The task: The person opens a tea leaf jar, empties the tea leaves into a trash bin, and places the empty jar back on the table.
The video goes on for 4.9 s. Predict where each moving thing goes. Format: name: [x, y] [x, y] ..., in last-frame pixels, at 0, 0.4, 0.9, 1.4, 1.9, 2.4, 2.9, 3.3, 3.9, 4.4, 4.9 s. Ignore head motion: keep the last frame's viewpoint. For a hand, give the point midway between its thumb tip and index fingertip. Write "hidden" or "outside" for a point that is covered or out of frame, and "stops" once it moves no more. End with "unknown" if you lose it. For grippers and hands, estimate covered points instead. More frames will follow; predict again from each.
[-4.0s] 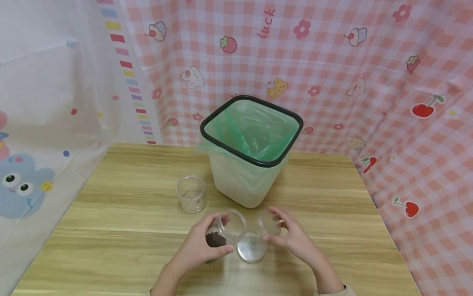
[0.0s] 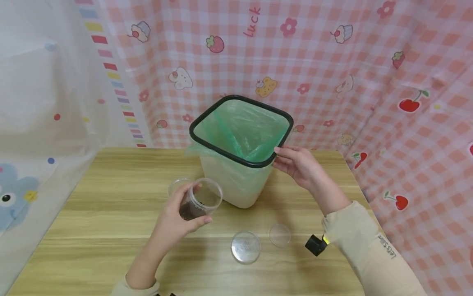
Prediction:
clear plastic tea jar: [200, 200] [192, 187] [189, 156] [189, 124] [193, 117] [193, 107] [194, 102] [197, 101] [193, 97] [193, 94] [194, 91]
left hand: [206, 200] [200, 187] [197, 158] [197, 128] [203, 120] [204, 114] [203, 108] [202, 108] [198, 104] [197, 102] [198, 99]

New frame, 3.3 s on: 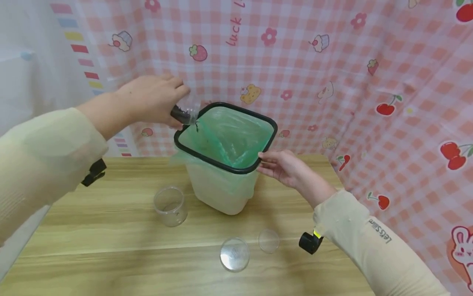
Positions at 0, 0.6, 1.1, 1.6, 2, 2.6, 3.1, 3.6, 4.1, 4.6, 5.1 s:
left hand: [185, 115] [181, 111] [180, 109] [181, 106] [182, 108] [183, 109] [189, 109] [188, 112] [190, 111] [196, 111] [202, 124]

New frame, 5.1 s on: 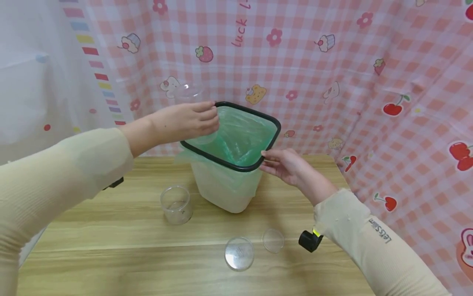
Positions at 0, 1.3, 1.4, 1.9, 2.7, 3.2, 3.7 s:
clear plastic tea jar: [193, 107] [173, 118] [164, 119] [154, 127] [148, 169] [154, 182] [155, 186]
left hand: [208, 124] [187, 127] [183, 127] [158, 129] [153, 163] [158, 177] [160, 180]

